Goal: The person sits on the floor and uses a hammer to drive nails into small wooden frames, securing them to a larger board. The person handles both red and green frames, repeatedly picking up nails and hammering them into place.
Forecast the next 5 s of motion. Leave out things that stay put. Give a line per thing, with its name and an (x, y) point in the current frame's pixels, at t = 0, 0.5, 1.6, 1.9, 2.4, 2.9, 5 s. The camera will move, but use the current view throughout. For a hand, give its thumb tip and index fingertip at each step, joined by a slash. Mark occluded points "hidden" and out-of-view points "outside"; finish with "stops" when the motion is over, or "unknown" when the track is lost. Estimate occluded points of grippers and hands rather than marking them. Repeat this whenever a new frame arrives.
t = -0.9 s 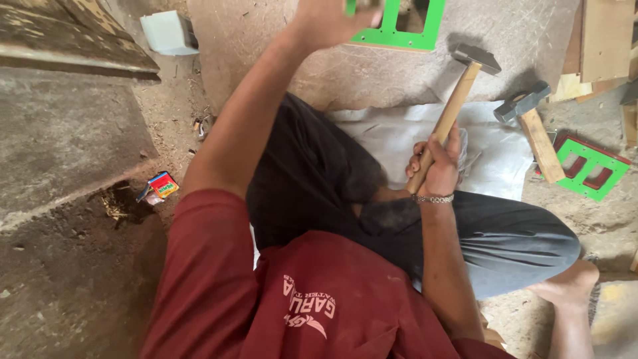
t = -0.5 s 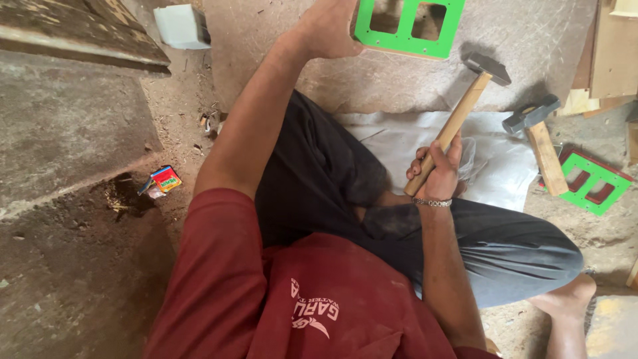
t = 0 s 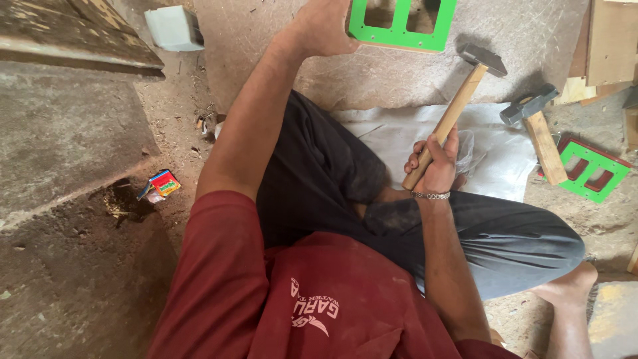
small hammer with long light wooden handle: (455, 109) (461, 108) (470, 54) (453, 127) (448, 123) (459, 124) (458, 121)
green wooden frame with two openings: (402, 14) (409, 12) (419, 19) (406, 10) (402, 11) (417, 9) (417, 9)
left hand: (358, 38)/(364, 6) (396, 59)/(394, 6) (397, 52)/(404, 12) (383, 58)/(383, 14) (370, 41)/(368, 6) (300, 19)/(292, 19) unknown
right hand: (433, 136)/(451, 118) (455, 132)/(447, 126) (445, 104)/(483, 75) (442, 143)/(463, 120) (441, 141)/(451, 123) (449, 138)/(445, 127) (440, 141)/(463, 120)

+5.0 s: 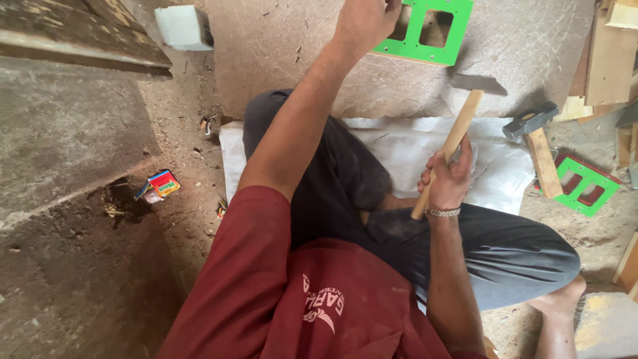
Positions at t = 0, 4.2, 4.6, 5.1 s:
small hammer with long light wooden handle: (456, 136) (511, 33) (420, 33) (429, 27)
right hand: (438, 154)/(459, 136) (476, 71)/(513, 33) (406, 82)/(428, 42) (412, 83)/(434, 41)

